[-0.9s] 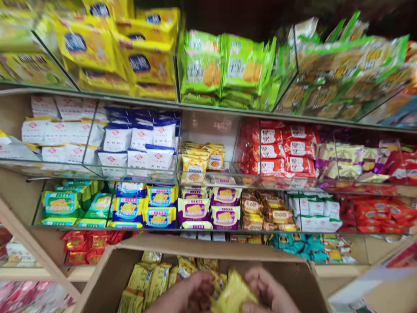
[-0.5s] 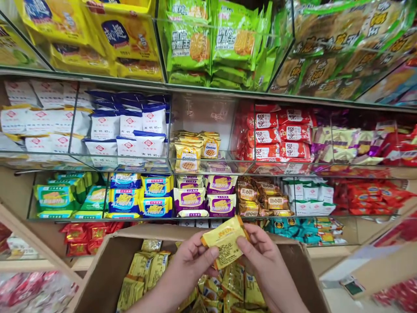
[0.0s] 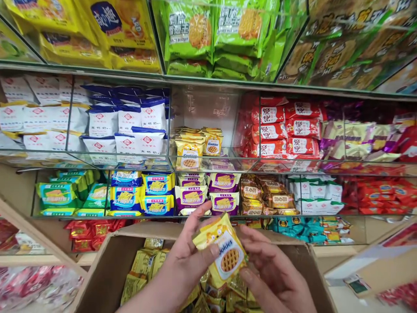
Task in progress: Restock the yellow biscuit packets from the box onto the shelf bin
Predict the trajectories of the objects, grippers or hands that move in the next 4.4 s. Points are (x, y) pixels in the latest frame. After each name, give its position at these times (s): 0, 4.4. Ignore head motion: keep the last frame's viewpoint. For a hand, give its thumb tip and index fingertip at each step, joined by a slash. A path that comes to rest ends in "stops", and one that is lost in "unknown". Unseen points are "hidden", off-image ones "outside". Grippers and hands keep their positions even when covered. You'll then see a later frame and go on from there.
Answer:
left hand: (221, 249)/(209, 207) (223, 253)/(229, 238)
right hand: (244, 277)/(241, 257) (242, 256)/(240, 252)

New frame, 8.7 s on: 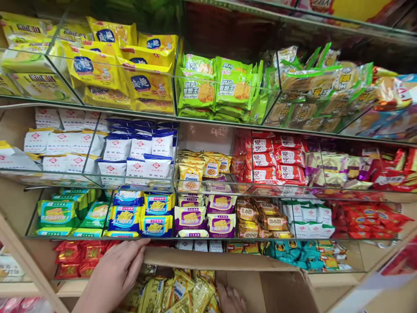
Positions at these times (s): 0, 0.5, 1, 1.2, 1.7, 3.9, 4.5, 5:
yellow cookie packet: hidden (231, 290) (220, 271) (229, 261) (217, 163) hidden hidden hidden
yellow cookie packet: hidden hidden hidden hidden hidden hidden (216, 306) (215, 293)
left hand: (145, 254)/(150, 243) (166, 268)/(171, 250) (217, 279)/(219, 268) (201, 275)/(204, 247) (160, 237)/(165, 234) (156, 239)/(163, 231) (214, 306)/(216, 287) (213, 300)/(204, 250)
right hand: (226, 311)/(217, 283) (243, 284)/(239, 291) (232, 282)/(225, 268) (241, 266)/(237, 250) (211, 165)/(219, 158) (213, 295)/(215, 302) (233, 300)/(229, 303) (237, 302)/(238, 270)

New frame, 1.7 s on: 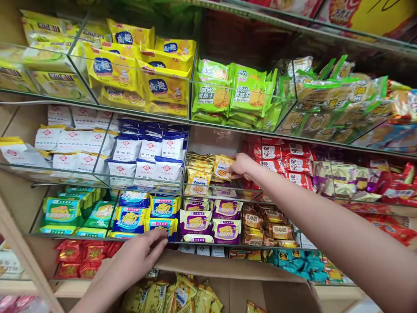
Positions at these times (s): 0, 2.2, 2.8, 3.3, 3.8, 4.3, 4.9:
yellow cookie packet: hidden hidden outside (224, 303) outside (243, 165) (231, 171)
left hand: (165, 241)/(169, 237) (161, 243)/(168, 235) outside/(222, 296) (224, 311)/(212, 257) outside/(213, 278) (157, 244)/(160, 232) (153, 254)/(160, 244)
right hand: (217, 169)/(225, 163) (217, 303)/(217, 310) (241, 311)/(236, 312) (246, 312)/(247, 279) outside/(218, 299) (250, 169)/(249, 145) (223, 162)/(226, 160)

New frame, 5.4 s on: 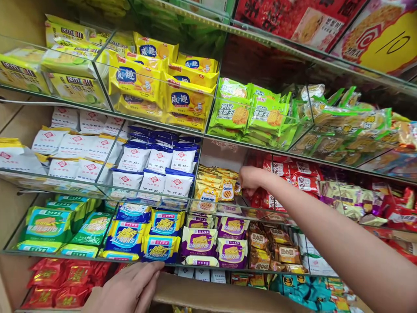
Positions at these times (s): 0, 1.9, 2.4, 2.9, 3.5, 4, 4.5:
yellow cookie packet: hidden hidden hidden hidden (231, 303) (226, 293) (228, 285)
left hand: (154, 282)/(163, 267) (152, 279)/(160, 265) (155, 277)/(161, 267) (169, 293)/(174, 273) (241, 299)/(240, 289) (244, 308)/(223, 251) outside/(227, 264)

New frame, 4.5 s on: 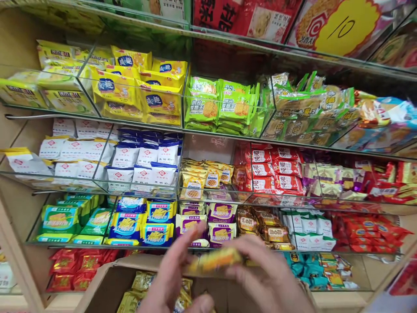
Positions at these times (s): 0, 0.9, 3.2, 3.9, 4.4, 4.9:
yellow cookie packet: (216, 260) (215, 177) hidden hidden hidden hidden
yellow cookie packet: hidden hidden outside outside outside (230, 199)
left hand: (201, 288)/(192, 229) (140, 259)/(147, 251) (165, 312)/(178, 294) (195, 302)/(192, 303) outside (156, 270)/(168, 257)
right hand: (232, 262)/(223, 246) (213, 183)/(220, 167) outside/(229, 306) outside unknown

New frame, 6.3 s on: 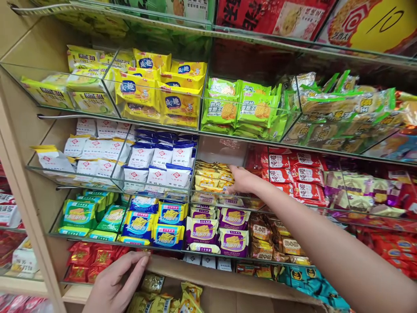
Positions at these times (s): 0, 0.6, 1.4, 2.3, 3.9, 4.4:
yellow cookie packet: (225, 185) (222, 187) (223, 185) (214, 184) (223, 183) (223, 183)
left hand: (148, 266)/(150, 260) (219, 201)/(218, 193) (209, 178)/(215, 181) (215, 180)/(211, 178) unknown
right hand: (227, 194)/(228, 168) (227, 184)/(230, 172) (233, 184)/(235, 181) (215, 192)/(219, 188) unknown

